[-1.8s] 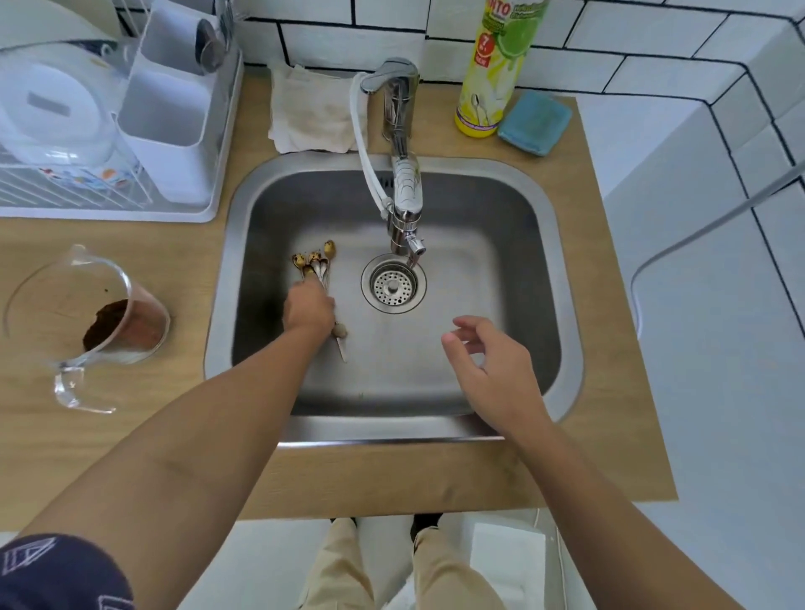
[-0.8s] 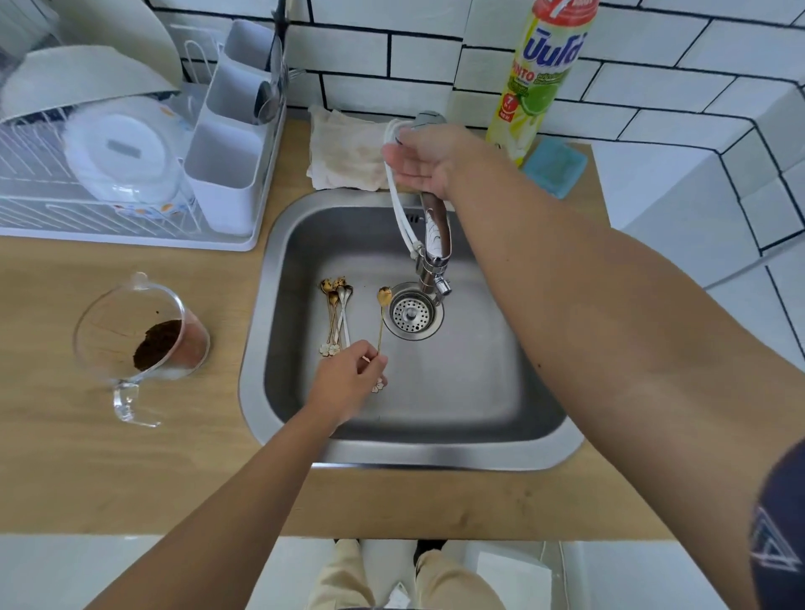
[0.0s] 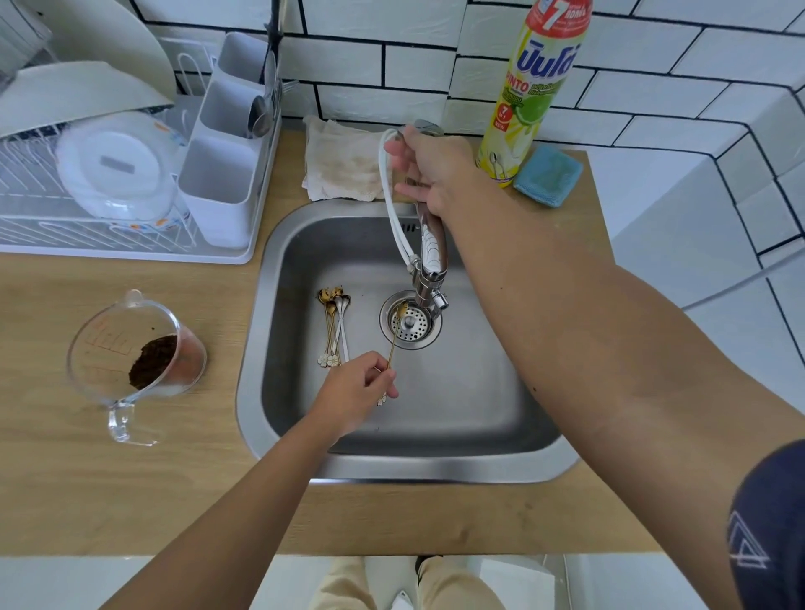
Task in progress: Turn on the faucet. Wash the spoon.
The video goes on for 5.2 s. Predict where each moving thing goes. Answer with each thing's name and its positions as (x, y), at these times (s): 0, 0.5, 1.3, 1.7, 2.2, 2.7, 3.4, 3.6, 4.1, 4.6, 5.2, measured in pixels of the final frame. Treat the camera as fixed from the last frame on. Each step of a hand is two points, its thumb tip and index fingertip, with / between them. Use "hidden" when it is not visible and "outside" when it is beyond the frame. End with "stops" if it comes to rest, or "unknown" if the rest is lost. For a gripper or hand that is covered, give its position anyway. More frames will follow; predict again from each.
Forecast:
small gold spoon: (392, 350) (393, 359) (400, 359) (396, 357) (399, 354) (395, 352) (397, 350) (395, 351) (394, 349) (389, 354) (448, 318)
left hand: (392, 369)/(392, 378) (390, 380)/(391, 390) (398, 374)/(404, 381) (391, 370)/(397, 383) (392, 370)/(388, 384) (388, 362)/(382, 378) (388, 365)/(392, 383) (387, 362)/(391, 380) (384, 363)/(391, 378) (384, 363)/(388, 383) (424, 320)/(423, 320)
right hand: (405, 132)/(398, 142) (410, 126)/(406, 138) (447, 299)/(452, 295) (394, 337)/(402, 329) (401, 320)/(402, 327) (407, 316)/(397, 325) (415, 311)/(404, 318) (391, 322)/(397, 314) (418, 310)/(403, 315) (392, 326)/(396, 328) (478, 308)/(468, 311)

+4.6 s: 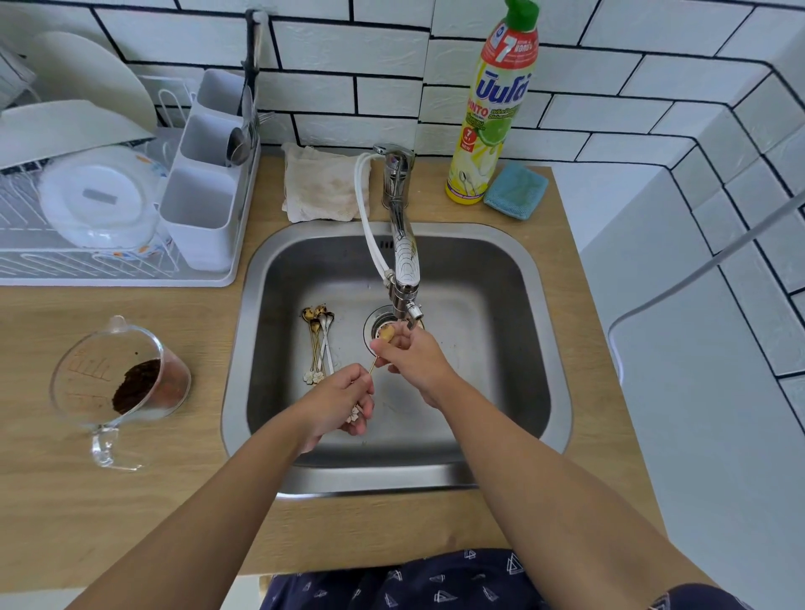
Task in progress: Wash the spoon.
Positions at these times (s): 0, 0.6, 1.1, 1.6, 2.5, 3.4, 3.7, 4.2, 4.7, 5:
small gold spoon: (372, 367) (428, 329) (428, 334) (430, 336) (426, 332) (426, 331) (429, 328) (426, 328) (414, 335) (393, 341)
left hand: (367, 376)/(372, 395) (405, 332)/(404, 332) (411, 330)/(407, 342) (408, 334)/(415, 340) (398, 331)/(400, 357) (405, 326)/(406, 340) (401, 325)/(408, 335) (404, 324)/(407, 349) (402, 336)/(409, 356) (391, 344)/(397, 364)
right hand: (374, 340)/(378, 342) (456, 318)/(446, 322) (455, 325)/(445, 329) (459, 322)/(449, 324) (445, 318)/(445, 320) (447, 316)/(444, 319) (453, 313)/(451, 317) (444, 309)/(443, 312) (434, 310)/(427, 318) (392, 343)/(405, 328)

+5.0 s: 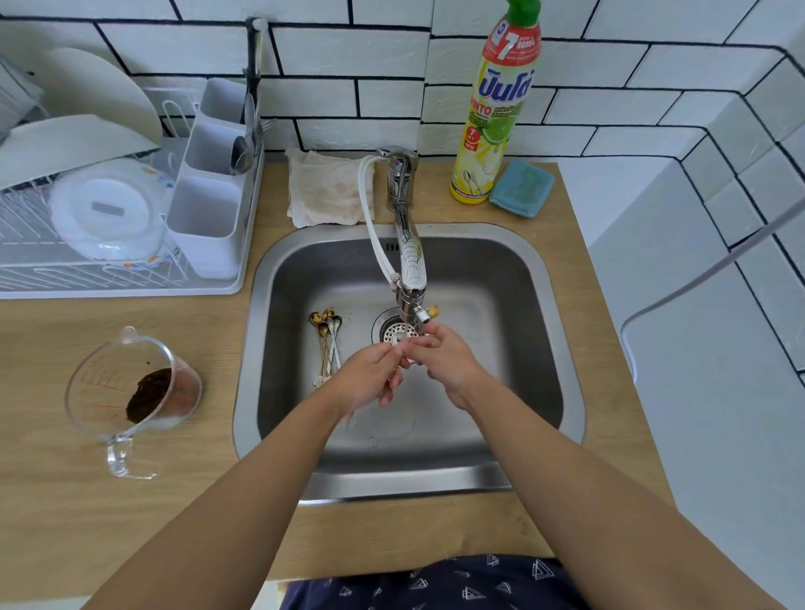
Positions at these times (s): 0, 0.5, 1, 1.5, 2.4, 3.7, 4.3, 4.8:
small gold spoon: (401, 345) (395, 359) (390, 366) stops
left hand: (399, 347)/(405, 368) (386, 369)/(391, 388) (391, 381)/(372, 414) (394, 370)/(390, 393) (379, 367)/(383, 392) (382, 365)/(386, 388) (376, 372)/(378, 396) (384, 361)/(392, 396)
right hand: (400, 346)/(413, 331) (389, 350)/(410, 331) (389, 337)/(400, 336) (399, 336)/(394, 340) (381, 346)/(383, 349) (387, 343)/(389, 348) (397, 339)/(397, 344) (382, 350)/(384, 354)

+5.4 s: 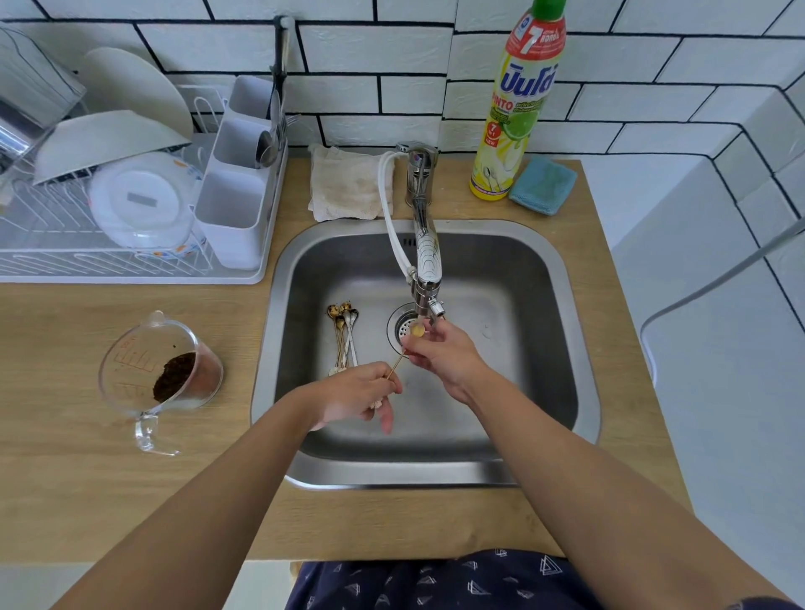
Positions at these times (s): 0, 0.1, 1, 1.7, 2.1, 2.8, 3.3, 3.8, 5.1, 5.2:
small gold spoon: (398, 362) (398, 362) (397, 363) (398, 361) (394, 359) (393, 358) (410, 349) (463, 323) (451, 326) (452, 328)
left hand: (394, 382)/(400, 396) (398, 371)/(396, 400) (396, 370)/(381, 403) (391, 365)/(386, 393) (389, 361)/(387, 389) (388, 357)/(391, 375) (401, 350)/(409, 363) (429, 319)/(442, 322) (421, 325)/(425, 344) (434, 336)/(438, 348)
right hand: (401, 342)/(410, 326) (404, 331)/(410, 331) (413, 323)/(408, 335) (414, 323)/(409, 334) (404, 326)/(402, 334) (416, 322)/(403, 320) (423, 321)/(419, 328) (486, 312)/(474, 314) (469, 304)/(462, 314) (474, 303)/(468, 313)

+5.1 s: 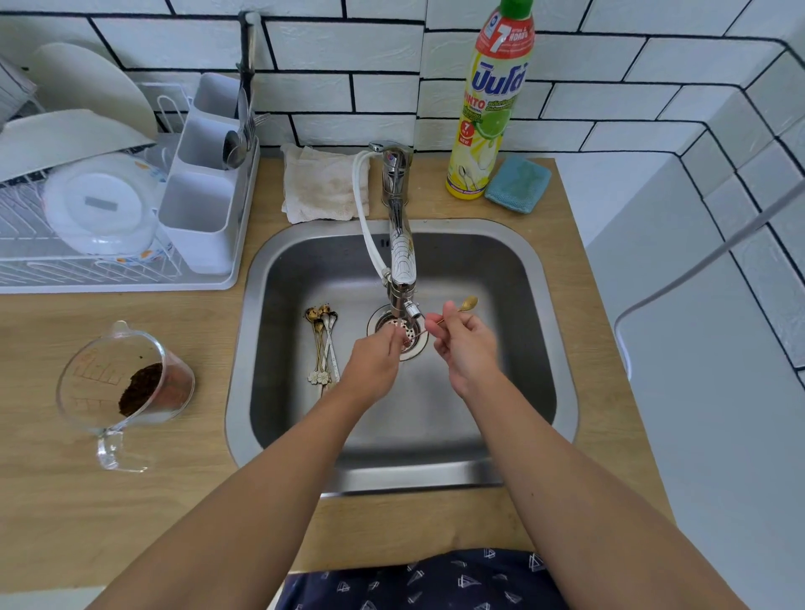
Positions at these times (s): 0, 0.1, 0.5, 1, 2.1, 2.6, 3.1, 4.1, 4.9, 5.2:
small gold spoon: (430, 327) (431, 329) (426, 326) (427, 326) (388, 344) (381, 350) (387, 359) (383, 358) (381, 359) (374, 351)
left hand: (399, 327)/(404, 345) (413, 337)/(418, 349) (401, 324)/(406, 355) (413, 334)/(409, 339) (381, 345)/(383, 370) (373, 354)/(370, 379) (380, 368)/(374, 395) (378, 359)/(375, 386) (375, 361)/(381, 386) (369, 358)/(378, 375)
right hand: (447, 304)/(441, 314) (452, 302)/(446, 313) (437, 310)/(437, 316) (446, 308)/(444, 310) (382, 344)/(382, 343) (393, 329)/(396, 328) (397, 335)/(405, 322) (403, 324)/(390, 327) (390, 331)/(390, 333) (400, 325)/(391, 322)

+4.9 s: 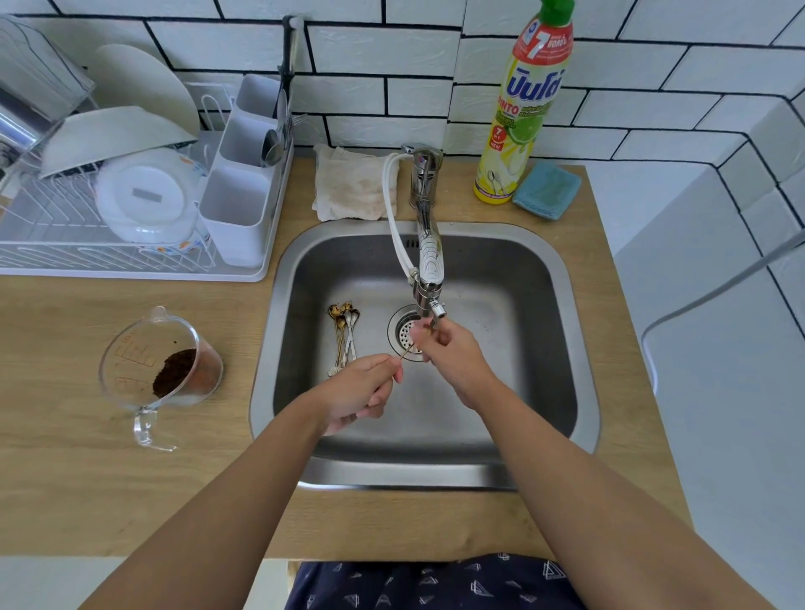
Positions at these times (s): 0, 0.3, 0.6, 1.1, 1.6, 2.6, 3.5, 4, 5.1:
small gold spoon: (402, 357) (396, 350) (402, 357) (401, 356) (399, 358) (432, 334) (395, 356) (423, 349) (465, 354)
long silver spoon: (352, 345) (352, 345) (352, 345) (352, 345) (352, 345) (352, 345) (352, 345) hidden (381, 365)
left hand: (397, 359)/(401, 384) (391, 356)/(399, 373) (395, 360)/(399, 382) (396, 358)/(396, 384) (389, 360)/(393, 383) (413, 328)/(405, 365) (384, 358)/(388, 385) (420, 364)/(418, 396) (381, 374)/(380, 380)
right hand: (412, 330)/(412, 333) (423, 325)/(413, 321) (423, 324)/(418, 334) (406, 332)/(416, 334) (424, 321)/(413, 335) (445, 312)/(438, 317) (424, 317)/(419, 322) (425, 323)/(415, 324) (438, 333)/(441, 331)

